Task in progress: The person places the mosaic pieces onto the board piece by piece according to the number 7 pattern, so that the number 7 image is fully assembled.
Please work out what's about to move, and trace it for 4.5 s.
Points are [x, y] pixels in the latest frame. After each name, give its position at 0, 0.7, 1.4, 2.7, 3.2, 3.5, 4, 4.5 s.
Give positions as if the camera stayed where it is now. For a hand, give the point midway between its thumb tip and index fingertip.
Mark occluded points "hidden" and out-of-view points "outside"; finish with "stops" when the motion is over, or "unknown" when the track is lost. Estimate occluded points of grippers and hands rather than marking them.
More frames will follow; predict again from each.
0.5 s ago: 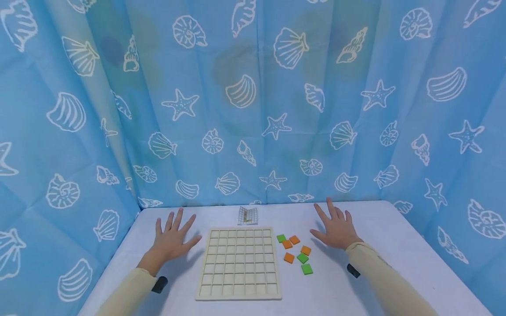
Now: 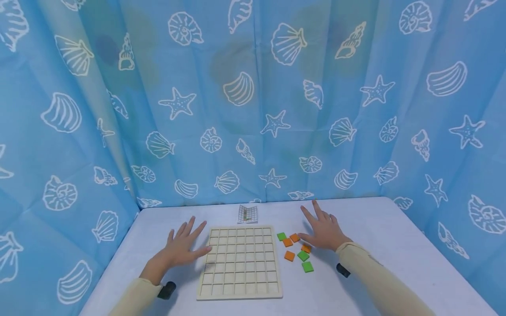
orange square tile: [295, 238] [296, 235] [273, 222] [232, 239] stops
left hand: [214, 232] [221, 257] stops
right hand: [303, 218] [295, 234] [275, 219] [237, 235] [258, 219] [276, 222] [279, 229] [282, 229]

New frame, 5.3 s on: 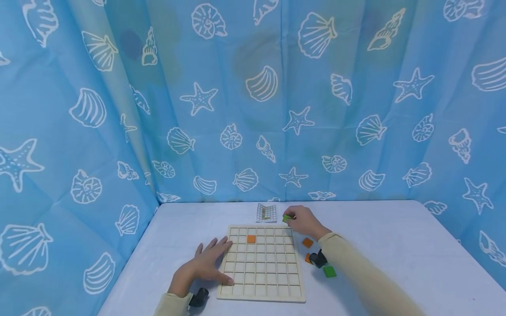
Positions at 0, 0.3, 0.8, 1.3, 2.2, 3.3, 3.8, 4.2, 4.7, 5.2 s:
green square tile: [287, 218] [263, 231] [251, 245] stops
orange square tile: [308, 242] [308, 242] [308, 242] [308, 242] hidden [309, 242] [299, 228] [264, 241] [251, 255] [251, 256]
right hand: [286, 217] [264, 228] [255, 241] [257, 244] [275, 231] [307, 238] [298, 228] [264, 241] [253, 250] [255, 252]

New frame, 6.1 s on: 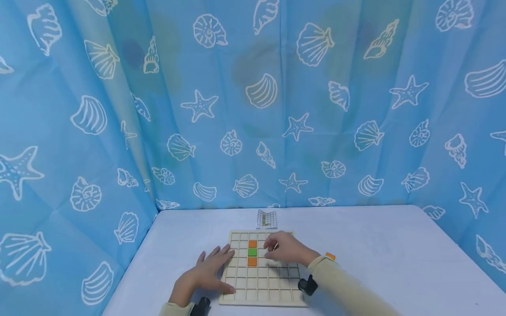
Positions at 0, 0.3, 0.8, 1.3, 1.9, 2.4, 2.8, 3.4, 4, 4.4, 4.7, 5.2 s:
green square tile: [326, 265] [326, 265] [326, 265] [327, 265] [328, 266] [327, 262] [301, 242] [252, 261] [251, 270] stops
right hand: [267, 249] [289, 244] [311, 249] [311, 258] [326, 263] [324, 260] [298, 241] [255, 256] [256, 267] [257, 267] [260, 263] [289, 252]

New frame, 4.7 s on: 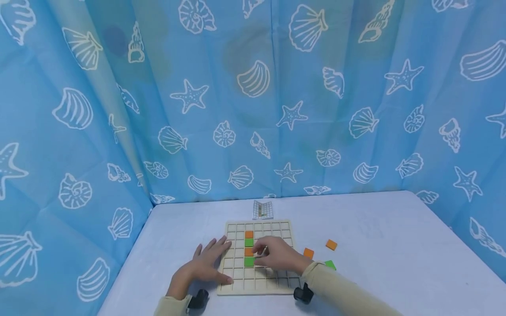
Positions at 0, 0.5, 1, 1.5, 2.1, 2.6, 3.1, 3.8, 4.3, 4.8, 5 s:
orange square tile: [308, 253] [308, 253] [308, 253] [308, 253] [305, 237] [275, 240] [251, 268] stops
right hand: [257, 254] [285, 243] [305, 244] [307, 249] [303, 235] [275, 239] [253, 262] [255, 267] [256, 268] [282, 258] [298, 253]

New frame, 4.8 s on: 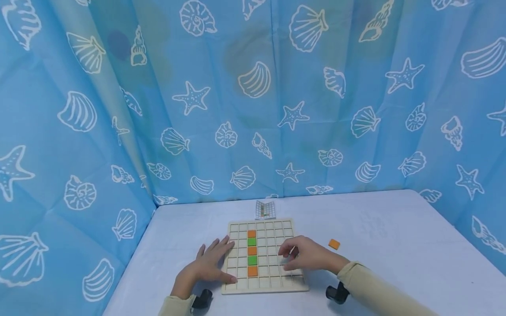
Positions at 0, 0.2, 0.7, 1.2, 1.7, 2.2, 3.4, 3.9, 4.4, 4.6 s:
green square tile: [332, 266] [332, 266] [331, 264] [330, 261] [329, 249] [305, 225] [262, 271] stops
right hand: [284, 258] [301, 253] [327, 257] [326, 259] [327, 248] [303, 224] [266, 268] [266, 267] [275, 256] [294, 244]

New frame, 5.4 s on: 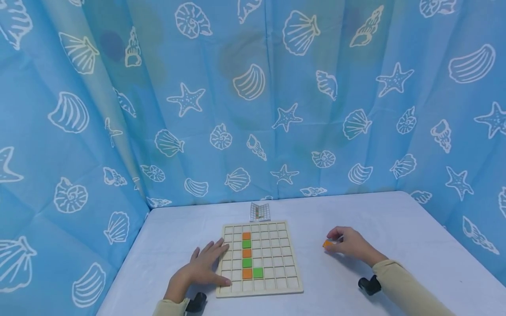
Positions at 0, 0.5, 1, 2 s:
orange square tile: [327, 244] [327, 243] [298, 237] [269, 271]
right hand: [327, 241] [326, 241] [297, 237] [270, 267]

